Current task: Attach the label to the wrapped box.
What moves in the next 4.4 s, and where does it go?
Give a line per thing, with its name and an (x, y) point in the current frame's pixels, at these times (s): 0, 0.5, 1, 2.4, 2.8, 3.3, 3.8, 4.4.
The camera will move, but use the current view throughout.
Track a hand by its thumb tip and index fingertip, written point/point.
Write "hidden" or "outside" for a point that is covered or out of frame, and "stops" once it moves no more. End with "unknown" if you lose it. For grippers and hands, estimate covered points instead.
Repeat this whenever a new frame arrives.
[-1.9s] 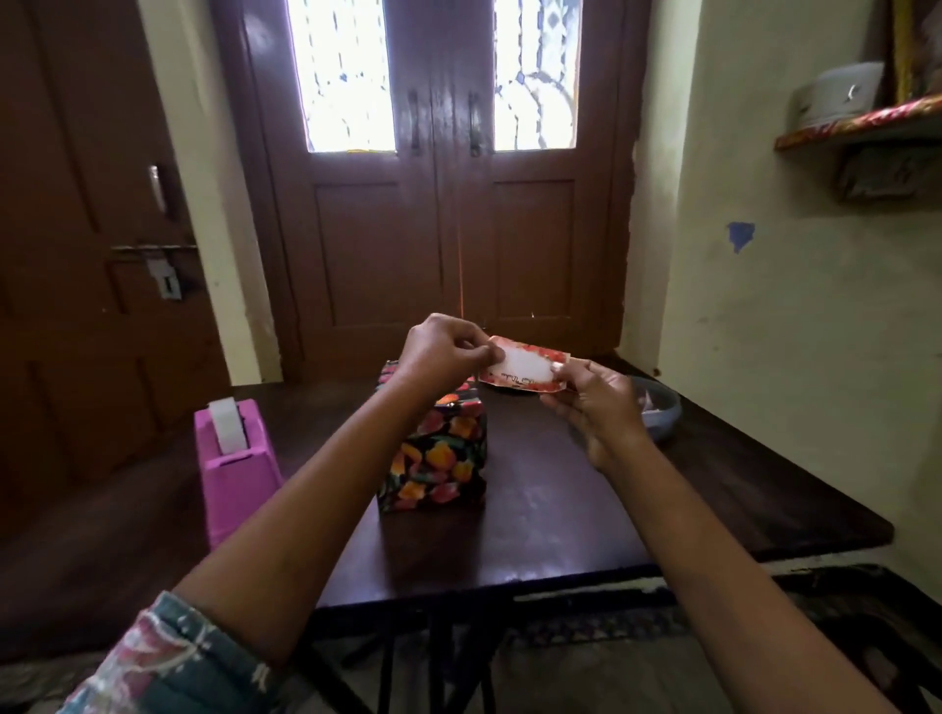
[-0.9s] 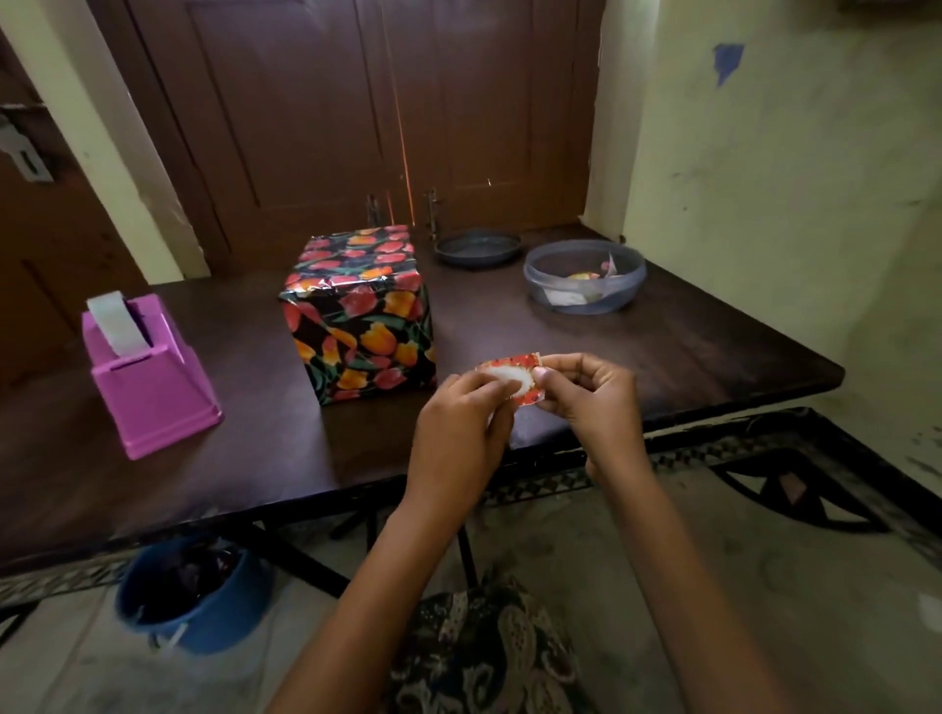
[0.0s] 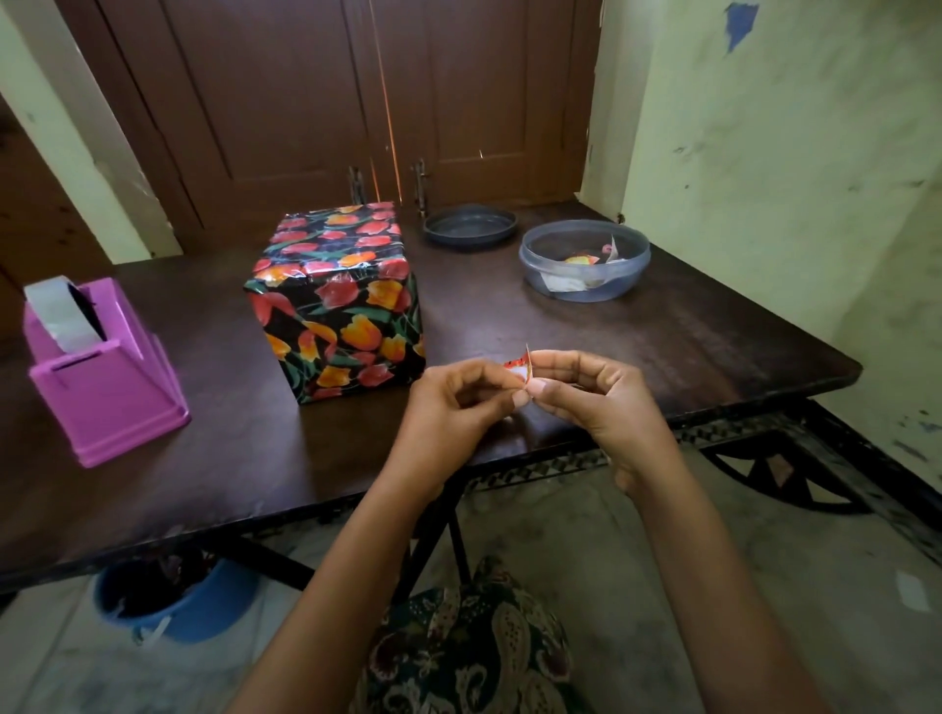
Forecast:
red-bordered gift label: (518, 368) (479, 350) (434, 310) (327, 157) (318, 158) (335, 203) (340, 219) (345, 221)
white backing paper: hidden (531, 360) (523, 361) (493, 378) stops
left hand: (523, 398)/(525, 390) (450, 339)/(446, 345) (411, 284)/(436, 270) (286, 145)/(278, 126) (284, 160)/(276, 158) (305, 201)/(276, 187) (310, 211)/(294, 187) (318, 203)/(299, 232)
right hand: (527, 387)/(526, 358) (560, 364)/(555, 338) (561, 347)/(556, 317) (372, 136)/(357, 129) (353, 159)/(361, 150) (369, 196)/(372, 191) (365, 205)/(374, 198) (371, 209)/(399, 201)

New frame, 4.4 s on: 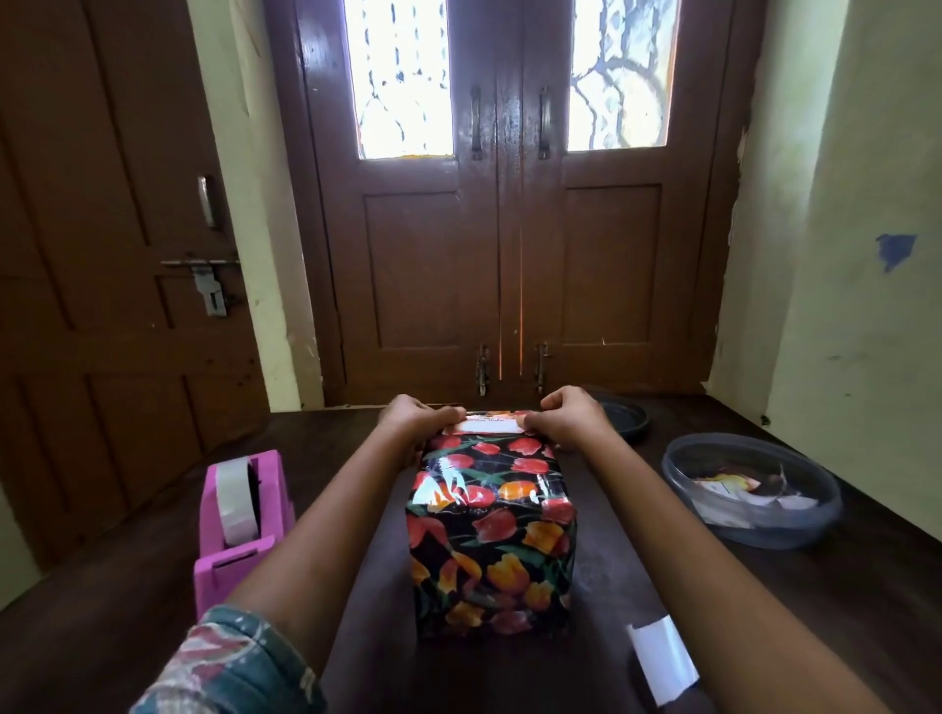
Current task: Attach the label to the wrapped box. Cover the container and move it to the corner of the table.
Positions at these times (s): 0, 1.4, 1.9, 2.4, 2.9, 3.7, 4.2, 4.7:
left hand: (468, 405)/(442, 424) (452, 407)/(437, 418) (455, 398)/(435, 415) (468, 433)/(445, 430) (436, 434)/(437, 428) (461, 416)/(440, 442) (455, 429)/(441, 445) (457, 452)/(435, 444)
right hand: (516, 415)/(541, 405) (511, 397)/(541, 402) (524, 433)/(521, 433) (528, 436)/(521, 438) (491, 408)/(537, 406) (499, 426)/(531, 420) (514, 424)/(534, 414) (544, 445)/(541, 455)

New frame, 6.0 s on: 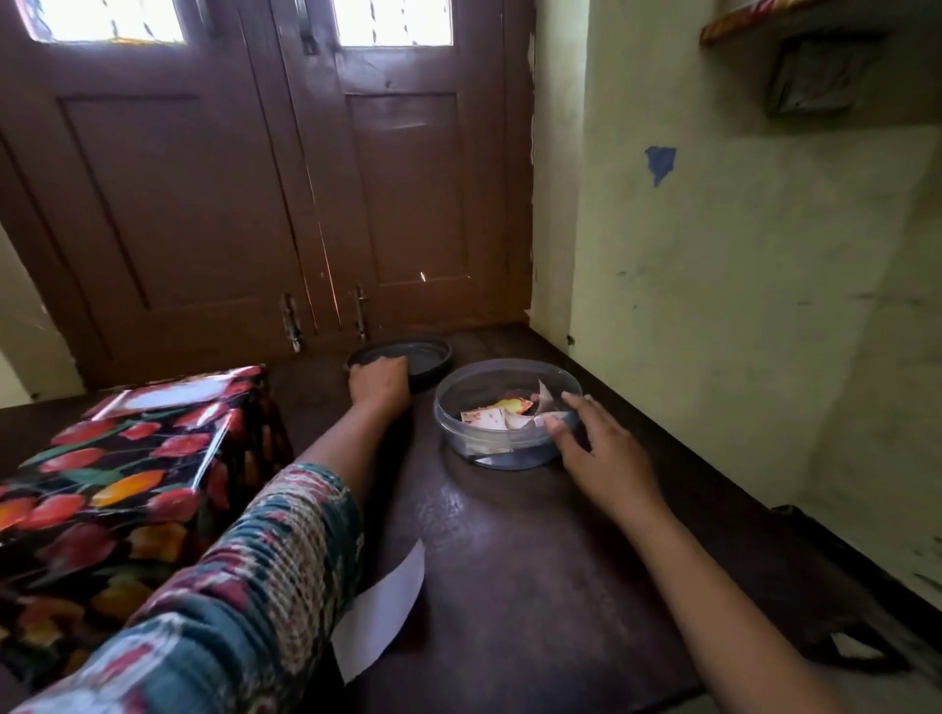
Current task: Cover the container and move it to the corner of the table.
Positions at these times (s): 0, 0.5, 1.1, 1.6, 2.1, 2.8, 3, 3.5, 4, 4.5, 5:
clear round plastic container: (508, 414) (507, 409) (506, 420) (513, 428) (515, 428) (515, 426) (515, 428) (517, 422) (506, 386) (493, 357) (497, 348)
dark grey round lid: (405, 361) (441, 279) (500, 373) (514, 383) (516, 384) (516, 383) (517, 384) (519, 379) (507, 348) (492, 325) (496, 322)
left hand: (400, 378)/(402, 372) (420, 288)/(408, 278) (422, 381)/(425, 379) (469, 380)/(451, 400) (470, 392)/(446, 400) (484, 397)/(459, 414) (483, 397)/(461, 411) (480, 400)/(488, 395) (479, 369)/(481, 348) (456, 349)/(466, 320) (453, 340)/(449, 304)
right hand: (549, 415)/(561, 385) (552, 415)/(566, 384) (580, 364)/(582, 399) (548, 378)/(582, 389) (553, 386)/(562, 390) (558, 385)/(568, 397) (556, 386)/(578, 393) (540, 412)/(544, 368) (521, 370)/(524, 339) (498, 348)/(506, 311) (510, 340)/(541, 280)

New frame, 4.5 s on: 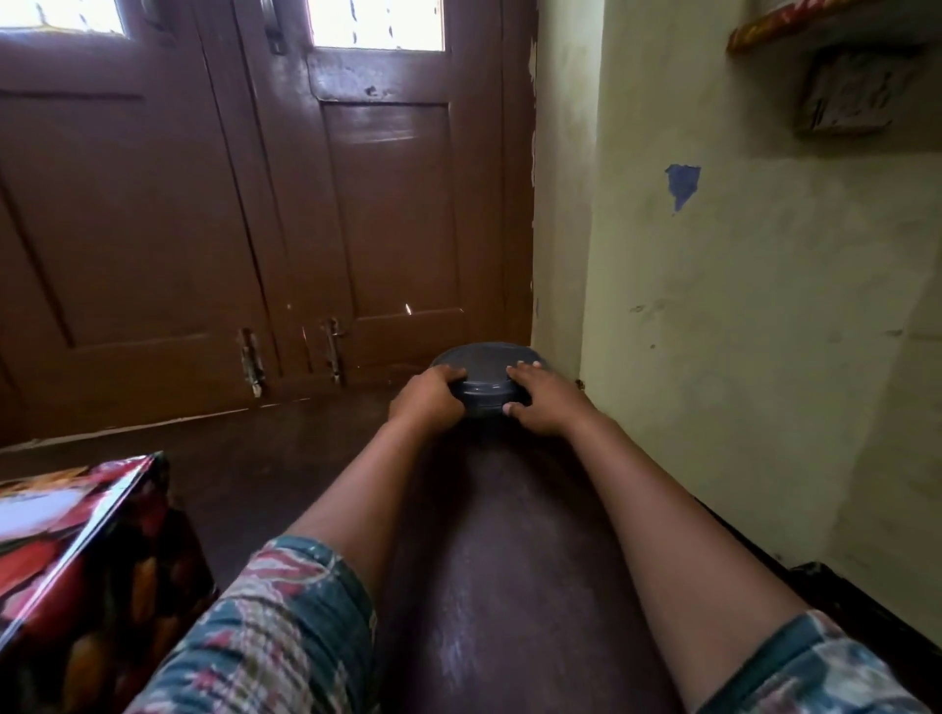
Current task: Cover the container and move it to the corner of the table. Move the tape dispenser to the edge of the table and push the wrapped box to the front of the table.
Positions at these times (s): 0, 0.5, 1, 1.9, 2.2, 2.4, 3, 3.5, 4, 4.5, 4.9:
floral wrapped box: (85, 589) (85, 589) (85, 589) (85, 589) (85, 589) (85, 589) (85, 589) (85, 589) (85, 589) (85, 589) (172, 579)
left hand: (447, 403)/(459, 366) (445, 405)/(439, 353) outside unknown
right hand: (501, 403)/(509, 356) (524, 407)/(564, 325) unknown

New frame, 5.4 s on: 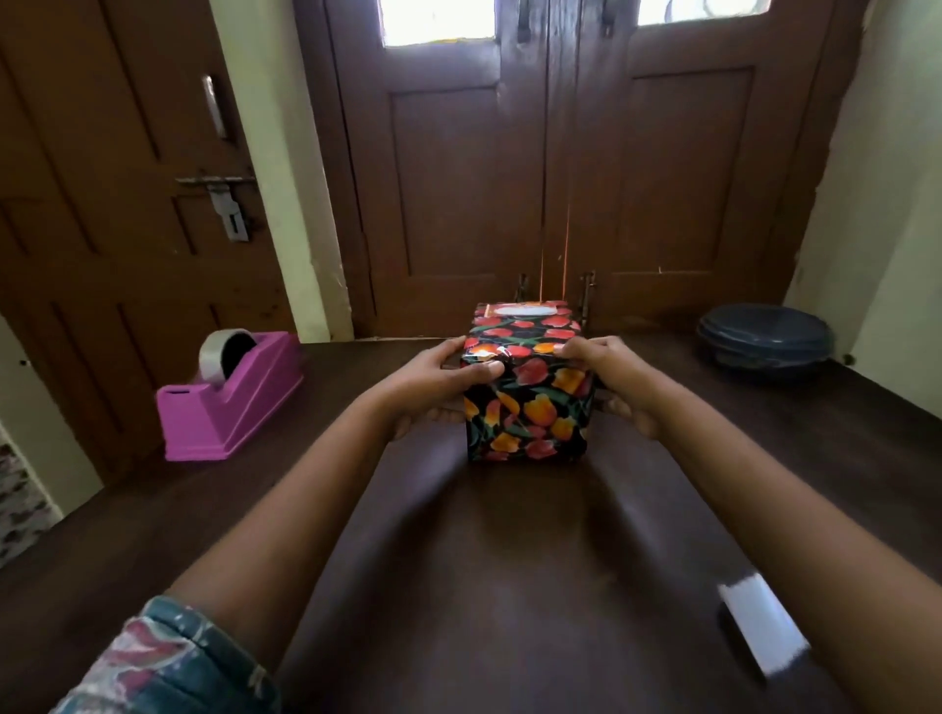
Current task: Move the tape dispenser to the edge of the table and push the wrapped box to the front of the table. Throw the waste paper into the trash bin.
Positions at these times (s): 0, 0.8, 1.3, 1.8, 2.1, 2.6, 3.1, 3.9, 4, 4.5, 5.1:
white backing paper: (762, 623) (762, 623) (762, 623) (762, 623) (762, 623) (798, 624) (751, 506) (522, 320) (488, 308) (381, 335) (177, 296)
floral wrapped box: (527, 381) (520, 352) (517, 332) stops
left hand: (500, 367)/(470, 339) (492, 314)/(475, 313) (491, 297)/(475, 301) (465, 318)/(448, 318) (614, 389)/(614, 380) (784, 639)/(750, 544) (722, 501)/(728, 497) (497, 325)/(496, 322) (466, 318)/(468, 310) (360, 351)/(360, 341) (172, 309)/(165, 302)
right hand: (545, 343)/(564, 348) (544, 312)/(560, 312) (536, 297)/(553, 302) (585, 347)/(593, 343) (738, 431)/(737, 416) (884, 529)/(874, 507) (866, 460)/(858, 436) (592, 326)/(586, 307) (559, 327)/(553, 309) (449, 349)/(444, 329) (248, 336)/(268, 317)

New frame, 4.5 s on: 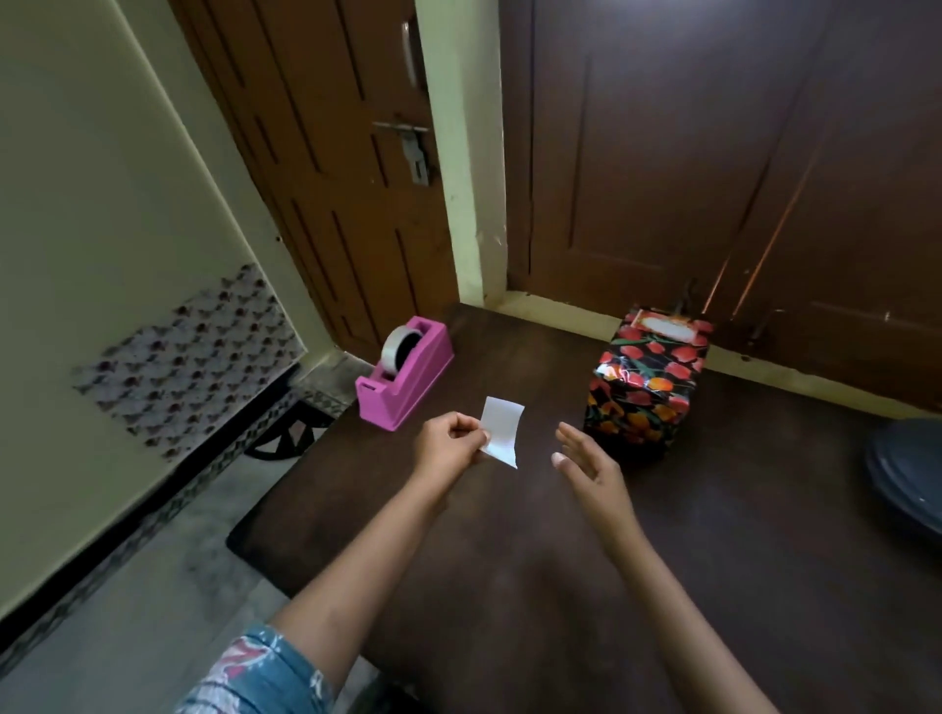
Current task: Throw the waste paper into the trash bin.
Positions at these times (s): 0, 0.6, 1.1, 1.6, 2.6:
white backing paper: (500, 430) (393, 348) (313, 354) (279, 361) (372, 455)
left hand: (484, 436)/(485, 432) (369, 343)/(365, 339) (283, 347)/(284, 345) (250, 356)/(244, 353) (356, 439)/(357, 438)
right hand: (550, 457)/(555, 424) (414, 385)/(429, 361) (303, 363)/(318, 343) (270, 375)/(287, 357) (372, 455)/(390, 452)

